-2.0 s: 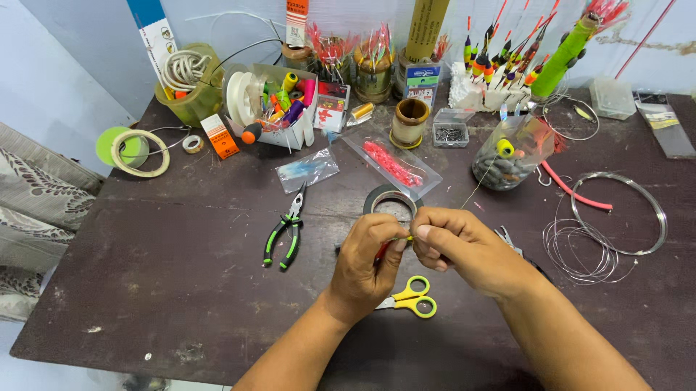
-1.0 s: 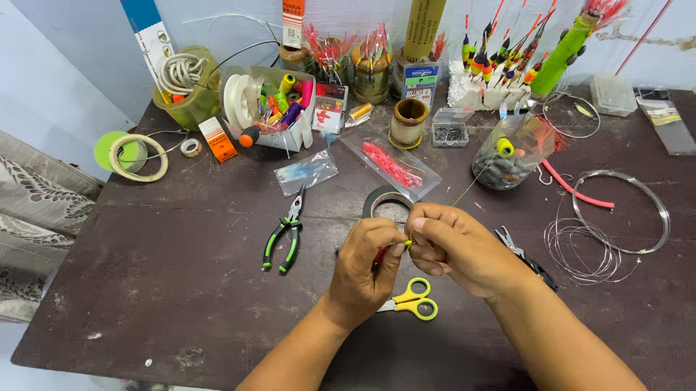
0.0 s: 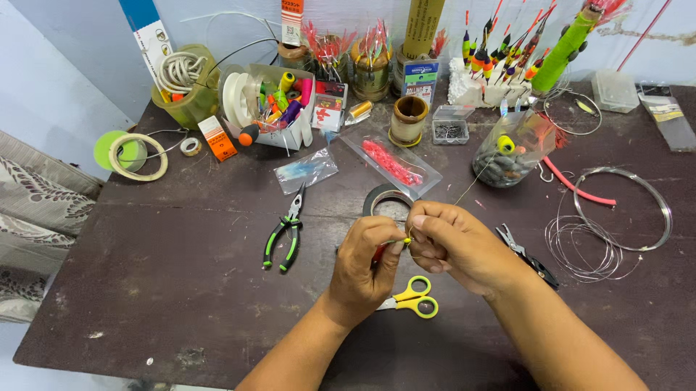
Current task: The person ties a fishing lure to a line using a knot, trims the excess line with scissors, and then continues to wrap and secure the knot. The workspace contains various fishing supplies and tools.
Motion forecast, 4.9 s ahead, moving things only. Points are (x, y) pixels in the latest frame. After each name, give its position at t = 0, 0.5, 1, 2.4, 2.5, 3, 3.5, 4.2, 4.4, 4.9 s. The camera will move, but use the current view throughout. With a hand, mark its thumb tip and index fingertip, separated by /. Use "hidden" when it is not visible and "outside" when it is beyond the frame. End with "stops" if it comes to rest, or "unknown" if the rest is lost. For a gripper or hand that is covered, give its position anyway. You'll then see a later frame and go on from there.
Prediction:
gray spring clamp with red tips: (377, 255) hidden hidden (356, 242) (354, 241) (353, 242) (351, 240) (349, 241) (352, 241) hidden
tinsel fishing lure with yellow head: (407, 240) (407, 241) (406, 238) (381, 226) stops
thin yellow thread: (471, 185) (469, 184) (467, 184) (452, 187) (452, 188) (467, 214) (471, 221) (486, 229) (486, 232) (491, 214)
left hand: (399, 243)/(400, 235) (397, 244)/(406, 234) (392, 240)/(405, 232) (371, 229)/(380, 221) (369, 229)/(378, 219) (368, 227)/(377, 219) (366, 226)/(374, 217) (364, 224)/(373, 217) (367, 226)/(376, 217) (369, 226)/(378, 218)
right hand: (413, 220)/(426, 240) (409, 220)/(425, 239) (412, 220)/(397, 215) (385, 254)/(395, 202) (387, 253)/(391, 208) (402, 273)/(391, 262) (406, 288)/(399, 279) (430, 309)/(421, 303) (424, 329)/(419, 316) (472, 276)/(460, 248)

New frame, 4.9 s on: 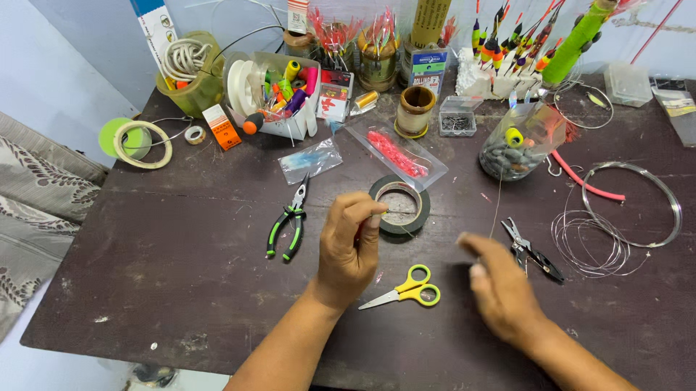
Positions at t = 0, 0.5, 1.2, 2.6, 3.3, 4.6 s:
tinsel fishing lure with yellow head: (383, 214) (392, 221) (392, 218) (396, 219) (394, 217) (387, 221)
thin yellow thread: (497, 206) (490, 198) (485, 206) (471, 197) (473, 195) (461, 226)
left hand: (373, 216)/(383, 207) (384, 222)/(391, 212) (385, 223)/(388, 215) (388, 222)/(393, 215) (388, 219)/(392, 214) (399, 231)/(386, 208)
right hand: (476, 268)/(464, 240) (413, 239)/(422, 210) (406, 230)/(402, 232) (405, 235)/(402, 230) (401, 224)/(399, 213) (411, 301)/(407, 289)

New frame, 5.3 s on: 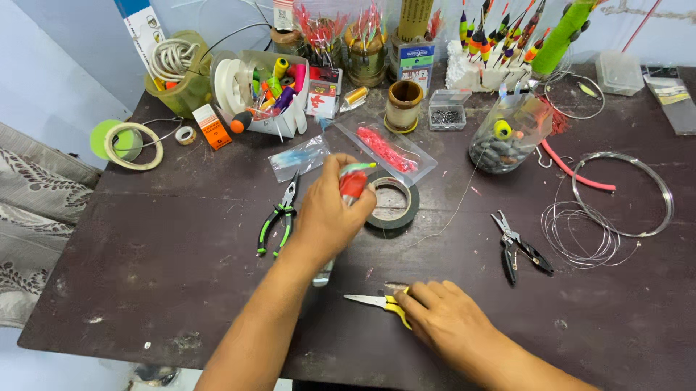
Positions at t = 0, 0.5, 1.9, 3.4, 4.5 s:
yellow-handled scissors: (390, 304) (413, 310) (432, 266) (474, 240) (477, 239)
gray spring clamp with red tips: (344, 206) (364, 162) (377, 160) (408, 218) (410, 225)
tinsel fishing lure with yellow head: (359, 167) (373, 96) (389, 116) (431, 149) (438, 159)
thin yellow thread: (451, 217) (459, 189) (476, 147) (522, 151) (521, 150)
left hand: (369, 189)/(353, 168) (396, 147)/(369, 111) (405, 157)/(370, 102) (437, 196)/(421, 148) (443, 208)/(428, 156)
right hand: (405, 313)/(396, 295) (437, 319)/(422, 304) (435, 317)/(390, 283) (497, 269)/(434, 265) (495, 270)/(436, 265)

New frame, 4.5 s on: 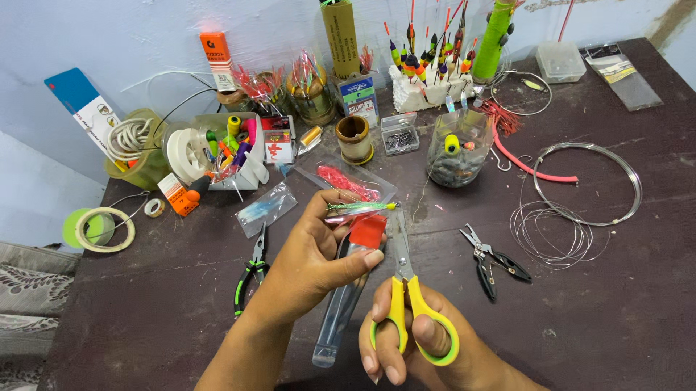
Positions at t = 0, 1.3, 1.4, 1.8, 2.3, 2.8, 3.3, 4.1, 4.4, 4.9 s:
yellow-handled scissors: (407, 289) (403, 287) (404, 287) (405, 287) (424, 270) (443, 292) (441, 299) stops
gray spring clamp with red tips: (348, 280) (347, 279) (347, 279) (347, 279) (340, 266) (317, 251) (309, 270) (328, 260) (335, 255) (340, 259)
tinsel fishing lure with yellow head: (364, 207) (364, 206) (365, 206) (365, 206) (349, 196) (330, 210) (317, 233) (355, 240) (361, 233) (363, 240)
thin yellow thread: (421, 199) (424, 195) (414, 237) stops
left hand: (376, 257)/(356, 204) (374, 255)/(354, 201) (375, 254)/(356, 202) (375, 254)/(354, 203) (363, 239)/(336, 194) (338, 248)/(306, 202) (325, 268)/(297, 229) (352, 267)/(331, 228) (357, 258)/(338, 228) (359, 260)/(343, 232)
right hand: (422, 324)/(377, 319) (415, 320)/(377, 317) (413, 320)/(378, 317) (416, 319)/(378, 317) (408, 292)/(396, 276) (457, 316)/(449, 287) (465, 312)/(465, 311) (386, 259)/(378, 249) (391, 248)/(392, 241) (353, 198)/(365, 187)

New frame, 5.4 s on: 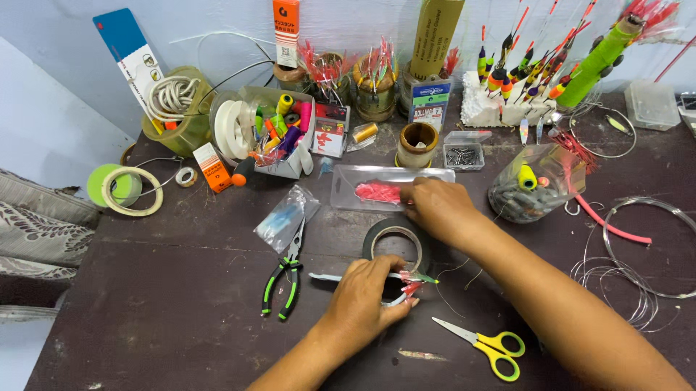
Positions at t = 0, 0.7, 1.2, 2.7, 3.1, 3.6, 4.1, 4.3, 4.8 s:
spool of gold thread: (365, 133) (365, 133) (365, 133) (365, 133) (372, 129) hidden hidden hidden (371, 148)
left hand: (415, 304)/(404, 267) (423, 296)/(408, 257) (335, 187)/(331, 178) (329, 121)/(334, 124) (370, 129)/(376, 111) (393, 146)/(384, 152) (389, 139)/(393, 138) (398, 131)/(400, 131) (405, 106)/(398, 97)
right hand: (406, 211)/(407, 202) (427, 199)/(431, 195) (450, 221)/(453, 220) (477, 232)/(479, 225) (475, 230)/(477, 223) (484, 228)/(482, 221) (417, 184)/(414, 169) (396, 173)/(392, 145) (402, 171)/(396, 170)

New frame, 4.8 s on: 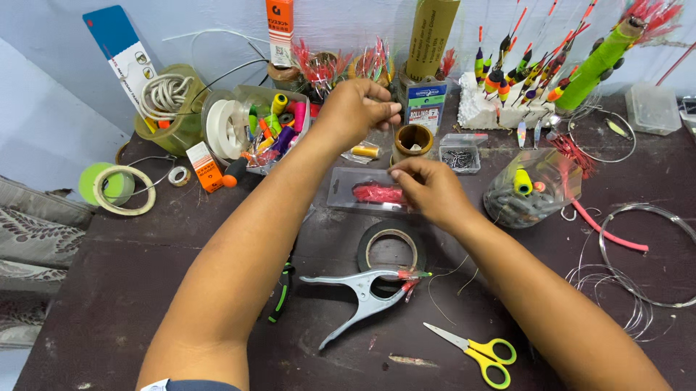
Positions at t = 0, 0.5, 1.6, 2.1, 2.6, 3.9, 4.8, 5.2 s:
clear package of pink fibers: (378, 193) (378, 193) (378, 193) (397, 199) (391, 200) (216, 246) stops
small clear bag of blue feathers: (270, 224) (270, 224) (270, 224) (270, 224) (270, 224) (270, 224) (290, 213) (296, 209)
left hand: (398, 109)/(392, 99) (359, 141)/(367, 139) (379, 183)/(384, 197) (354, 231)/(367, 179) (358, 223)/(368, 168) (232, 282)/(169, 257) (341, 196)/(336, 182) (278, 227)/(271, 209)
right hand: (395, 175)/(389, 173) (411, 159)/(401, 162) (433, 126)/(426, 140) (428, 132)/(423, 147) (431, 138)/(427, 152) (427, 137)/(422, 150) (432, 135)/(428, 150) (421, 141)/(418, 156)

